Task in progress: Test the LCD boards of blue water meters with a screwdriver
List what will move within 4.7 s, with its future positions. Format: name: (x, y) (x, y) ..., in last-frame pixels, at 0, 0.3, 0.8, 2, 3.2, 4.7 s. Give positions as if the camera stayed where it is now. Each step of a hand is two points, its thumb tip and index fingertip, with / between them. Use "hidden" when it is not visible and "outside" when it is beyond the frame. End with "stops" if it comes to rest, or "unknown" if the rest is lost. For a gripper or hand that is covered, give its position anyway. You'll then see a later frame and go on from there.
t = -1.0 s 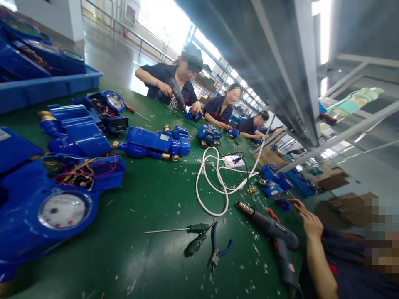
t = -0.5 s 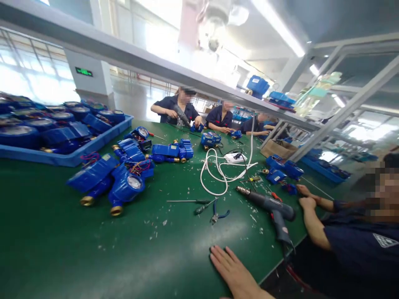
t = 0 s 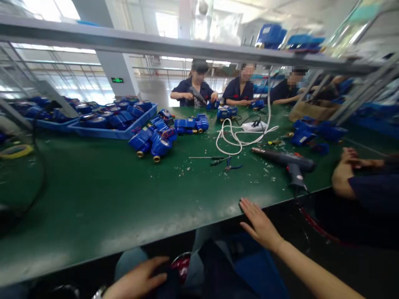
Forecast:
blue-handled cutting pliers: (231, 167) (231, 167) (231, 167) (231, 167) (233, 168) (213, 159)
left hand: (166, 275)/(169, 260) (152, 226)/(154, 199) (181, 181)/(177, 172) (187, 190)/(186, 175) (231, 171)/(228, 167) (156, 143)/(153, 143)
right hand: (242, 223)/(238, 206) (275, 245)/(266, 233) (200, 235)/(200, 211) (190, 183)/(191, 171) (238, 199)/(243, 184) unknown

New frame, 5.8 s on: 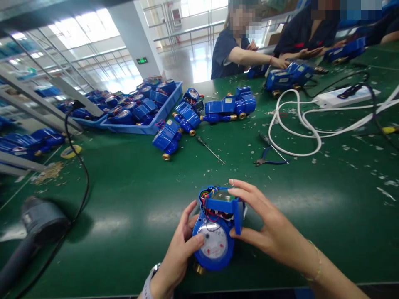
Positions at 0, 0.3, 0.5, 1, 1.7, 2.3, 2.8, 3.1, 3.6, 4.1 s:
blue water meter with white dial: (215, 233) (203, 233) (204, 224) (210, 228) (216, 228) (214, 236) (216, 234) (216, 237) (216, 236) (215, 227)
green LCD board in blue holder: (227, 208) (207, 218) (182, 210) (165, 198) (193, 235) (239, 246) (239, 211) (241, 207) (241, 209) (242, 204)
left hand: (202, 232)/(197, 202) (203, 225)/(183, 193) (190, 206)/(188, 198) (163, 203)/(178, 198) (198, 233)/(197, 213) (213, 239)/(228, 200) (228, 215)/(222, 215) (227, 215)/(221, 215) (216, 203)/(217, 217) (191, 196)/(196, 199)
right hand: (231, 223)/(228, 193) (220, 232)/(204, 202) (223, 228)/(224, 189) (232, 225)/(237, 196) (242, 269)/(236, 227) (250, 243)/(236, 214) (252, 219)/(245, 188) (233, 227)/(246, 189) (248, 212)/(245, 187) (247, 209)/(249, 181)

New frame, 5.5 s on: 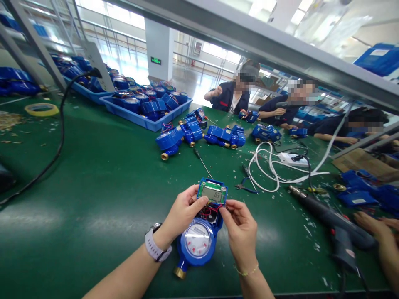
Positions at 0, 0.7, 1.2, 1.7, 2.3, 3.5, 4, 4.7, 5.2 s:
blue water meter with white dial: (199, 235) (199, 235) (199, 235) (199, 235) (200, 233) (198, 221) (198, 221) (201, 228) (209, 233)
green LCD board in blue holder: (212, 194) (210, 195) (213, 201) (225, 203) (226, 201) hidden hidden (209, 203) (215, 219)
short dark-handled screwdriver: (248, 176) (248, 176) (248, 176) (248, 176) (248, 176) (251, 176) (259, 176) outside (290, 297)
left hand: (212, 196)/(212, 190) (208, 205)/(201, 189) unknown
right hand: (221, 207)/(224, 204) (218, 208)/(224, 190) (220, 211)/(223, 193) (232, 217)/(228, 201) (231, 214)/(229, 204) (252, 181)/(254, 178) (258, 176)/(260, 173) outside outside

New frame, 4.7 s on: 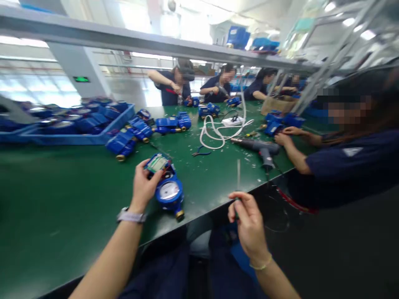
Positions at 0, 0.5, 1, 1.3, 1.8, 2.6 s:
green LCD board in blue holder: (157, 164) (164, 171) (162, 174) (160, 173) (157, 172) (147, 175)
short dark-handled screwdriver: (238, 195) (205, 181) (177, 157) (173, 154) (169, 152) (178, 160)
left hand: (165, 169)/(153, 159) (160, 180)/(158, 159) (162, 180)/(159, 163) (152, 167)/(158, 163) (155, 166)/(155, 169) (143, 168)/(142, 173)
right hand: (234, 200)/(233, 195) (192, 191)/(198, 190) (168, 170)/(176, 171) (168, 168)/(173, 165) (169, 158)/(172, 158) (172, 186)/(178, 167)

